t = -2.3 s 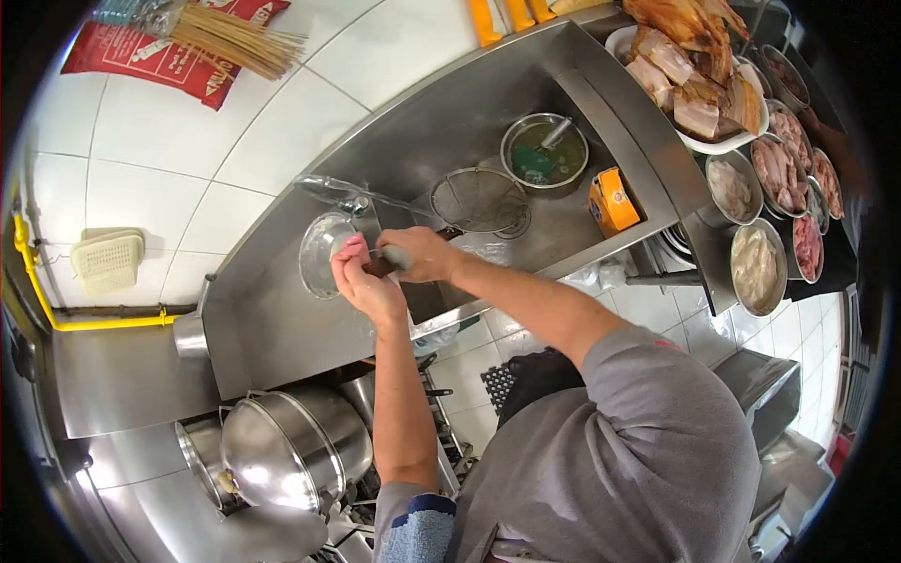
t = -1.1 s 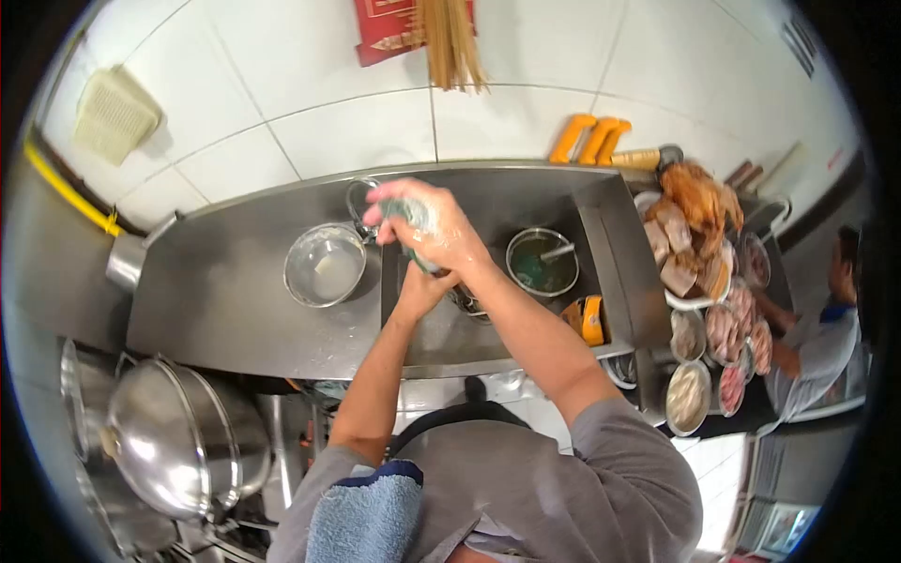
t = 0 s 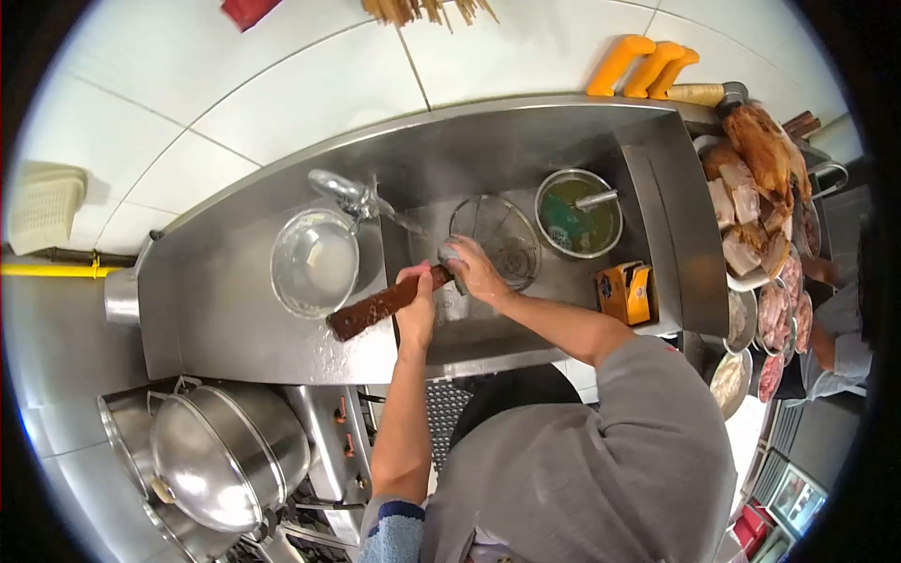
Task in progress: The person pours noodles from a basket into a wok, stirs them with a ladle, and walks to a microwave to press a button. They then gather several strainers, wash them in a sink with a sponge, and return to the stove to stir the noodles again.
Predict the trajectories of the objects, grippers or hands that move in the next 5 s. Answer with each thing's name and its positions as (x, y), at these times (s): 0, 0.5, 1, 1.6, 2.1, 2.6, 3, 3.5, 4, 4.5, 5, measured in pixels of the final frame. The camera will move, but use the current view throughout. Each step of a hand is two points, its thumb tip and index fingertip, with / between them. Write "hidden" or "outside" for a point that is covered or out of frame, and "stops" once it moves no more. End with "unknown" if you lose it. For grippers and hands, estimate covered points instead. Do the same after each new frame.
wire skimmer with wooden handle: (442, 274) (451, 268) (445, 264) (468, 269) (446, 289) (433, 283) (460, 242) (468, 256) (449, 260) (484, 243) (510, 258)
green and white sponge: (449, 255) (490, 211) (449, 236) (502, 254) (536, 220) (492, 213) (568, 204) (580, 228) stops
left hand: (425, 274)/(426, 272) (430, 277)/(430, 273) (427, 268)/(426, 270) (486, 290)/(481, 269) (396, 254)/(413, 274) (365, 265)/(387, 275) (411, 204)/(435, 210) (420, 240)/(423, 220) (436, 228)/(441, 229) (372, 182)/(375, 179) (412, 193)/(429, 185)
right hand: (448, 264)/(449, 244) (486, 209)/(490, 203) (461, 236)/(459, 225) (495, 240)/(499, 232) (553, 218)/(555, 213) (503, 211)/(504, 204) (570, 202)/(574, 192) (353, 256)/(373, 230) (457, 258)/(463, 243) (382, 185)/(373, 167) (365, 192)/(353, 183)

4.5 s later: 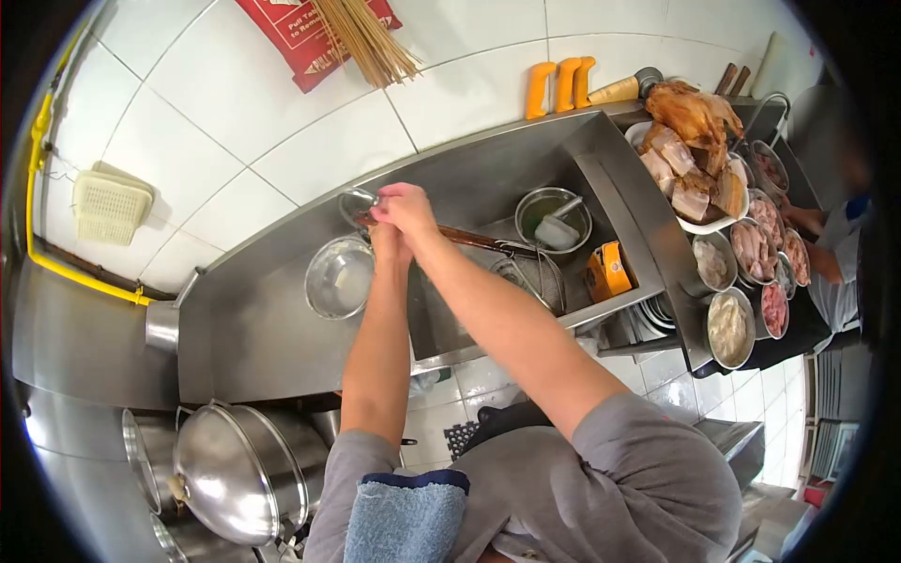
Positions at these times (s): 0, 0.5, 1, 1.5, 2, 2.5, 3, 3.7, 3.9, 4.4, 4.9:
wire skimmer with wooden handle: (467, 238) (489, 246) (501, 248) (464, 247) (483, 238) (473, 251) (459, 252) (441, 246) (446, 250) (463, 252) (460, 251)
left hand: (382, 204)/(384, 203) (410, 206)/(422, 201) (391, 193)/(392, 189) (403, 204)/(413, 197) (435, 242)/(441, 229) (387, 196)/(384, 194) (396, 212)/(396, 205) (424, 250)/(425, 231) (374, 206)/(369, 200) (406, 215)/(414, 206) (408, 218)/(407, 212)
right hand: (388, 199)/(381, 190) (377, 204)/(368, 202) (387, 196)/(380, 195) (387, 203)/(400, 202) (428, 218)/(436, 211) (441, 249)/(445, 229) (375, 216)/(381, 216) (436, 231)/(442, 243) (448, 235)/(455, 247) (359, 192)/(353, 199) (364, 201)/(363, 196)

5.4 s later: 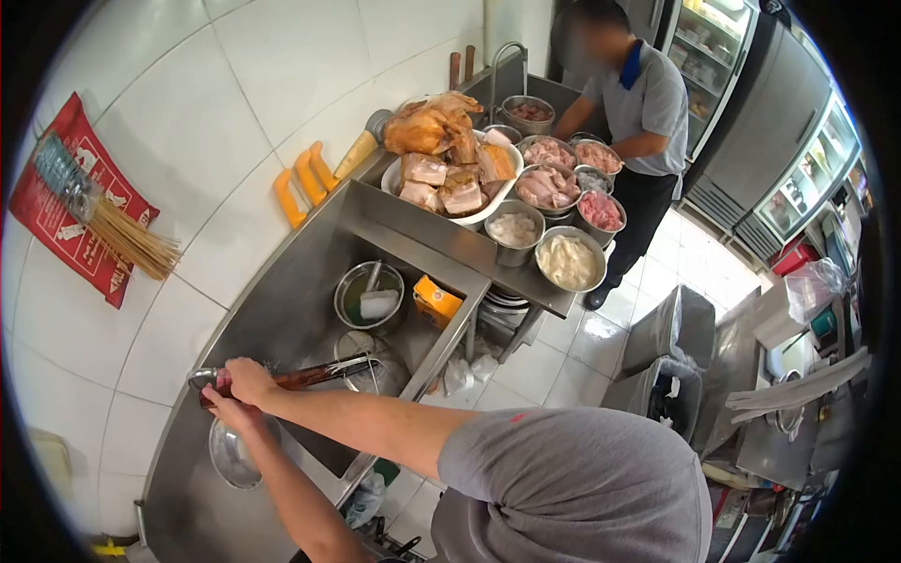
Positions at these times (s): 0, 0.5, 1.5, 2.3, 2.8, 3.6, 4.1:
wire skimmer with wooden handle: (310, 376) (300, 374) (272, 400) (269, 415) (265, 397) (269, 411) (277, 429)
left hand: (204, 386)/(210, 379) (230, 387)/(250, 363) (249, 390)/(259, 382) (278, 396)/(277, 390) (276, 380)/(270, 373) (277, 389)/(280, 384) (292, 403)/(294, 401)
right hand: (229, 377)/(231, 372) (223, 369)/(226, 377) (258, 386)/(261, 388) (252, 374)/(260, 382) (266, 387)/(271, 387) (278, 384)/(278, 387) (273, 374)/(280, 378)

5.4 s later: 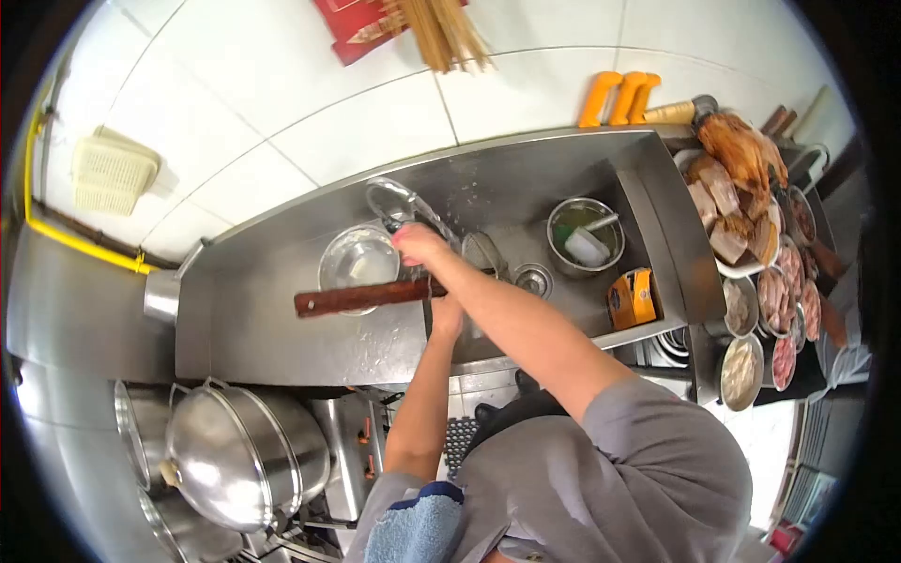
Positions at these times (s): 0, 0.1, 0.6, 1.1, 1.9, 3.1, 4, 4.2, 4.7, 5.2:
wire skimmer with wooden handle: (415, 290) (418, 299) (422, 302) (442, 310) outside outside hidden hidden hidden hidden
left hand: (463, 282)/(459, 277) (462, 292)/(460, 288) (456, 288)/(461, 289) (461, 300)/(461, 294) outside outside unknown
right hand: (391, 237)/(388, 240) (384, 230)/(379, 231) (441, 235)/(436, 235) (523, 386)/(532, 373) outside outside outside outside outside unknown

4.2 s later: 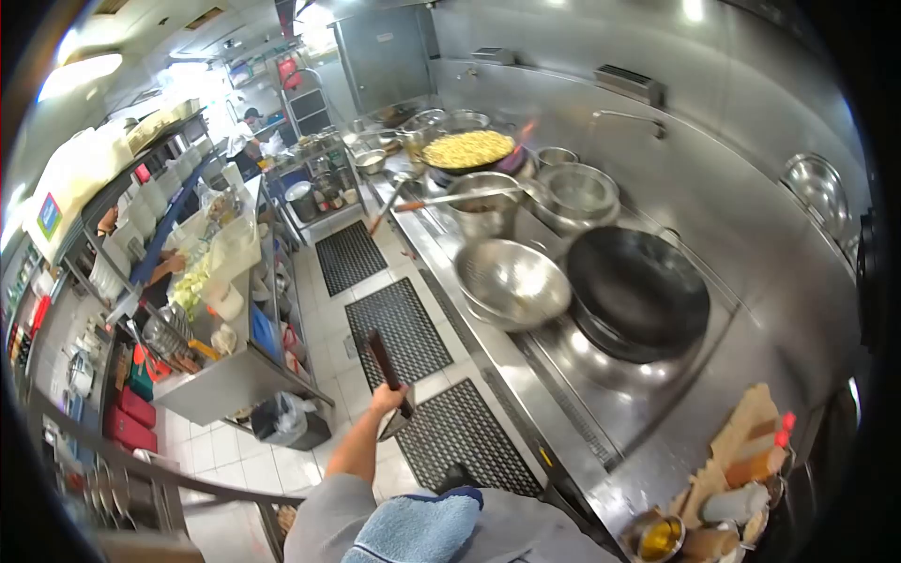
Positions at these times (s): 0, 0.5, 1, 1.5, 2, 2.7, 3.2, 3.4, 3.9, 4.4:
wire skimmer with wooden handle: (391, 383) (341, 297) (312, 228) (310, 188) (304, 167) (321, 129) (350, 133) stops
fine mesh strainer with metal handle: hidden (420, 124) (420, 124) (420, 124) (420, 124) (420, 124) (416, 113) (411, 103) (425, 112) (401, 119)
left hand: (408, 389)/(400, 390) (351, 292)/(351, 296) (318, 222)/(319, 224) (312, 184)/(313, 183) (302, 166)/(304, 165) (312, 135)/(314, 135) (343, 135)/(345, 135) (341, 134)/(343, 133) (343, 139)/(344, 141) (337, 142)/(341, 137)
right hand: (609, 490)/(608, 493) (522, 403)/(525, 407) (412, 310)/(417, 314) (345, 180)/(346, 183) (333, 155)/(336, 157) (361, 142)/(362, 147) (360, 127)/(367, 129) (352, 121)/(360, 120) (379, 115)/(386, 114) (365, 117)/(373, 118)

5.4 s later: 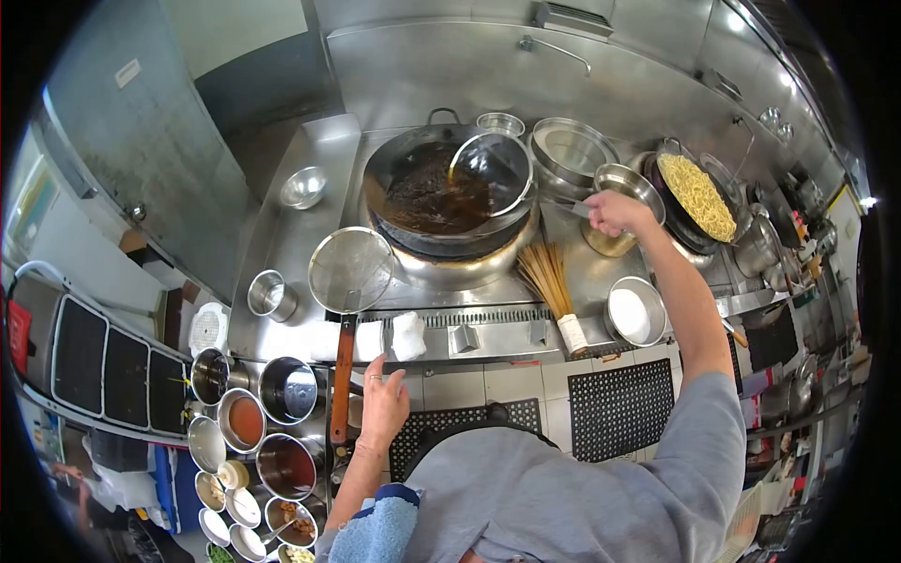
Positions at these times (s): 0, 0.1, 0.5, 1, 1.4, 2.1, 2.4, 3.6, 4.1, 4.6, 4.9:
fine mesh strainer with metal handle: (496, 176) (480, 188) (441, 190) (506, 125) (488, 162) (434, 186) (466, 148) (363, 118) (584, 114) (634, 168) (633, 177)
long steel ladle with wooden grip: (734, 332) (734, 332) (734, 332) (734, 332) (734, 332) (734, 332) (734, 332) (734, 332) (734, 332) (782, 300) (761, 289)
left hand: (403, 390)/(401, 372) (420, 387)/(421, 369) (498, 372)/(506, 346) (444, 376)/(445, 357) (443, 392)/(447, 372) (500, 284)/(509, 290) (504, 269)/(497, 259) (328, 177)/(324, 172) (588, 229)/(585, 242) (672, 265)/(671, 264) (682, 268)/(679, 267)
right hand: (594, 217)/(583, 207) (586, 230)/(575, 224) (537, 256)/(529, 255) (567, 197)/(565, 196) (570, 216)/(562, 206) (511, 271)/(506, 249) (502, 282)/(530, 227) (552, 491)/(555, 484) (646, 456)/(647, 452) (739, 338)/(742, 326) (723, 344)/(723, 342)

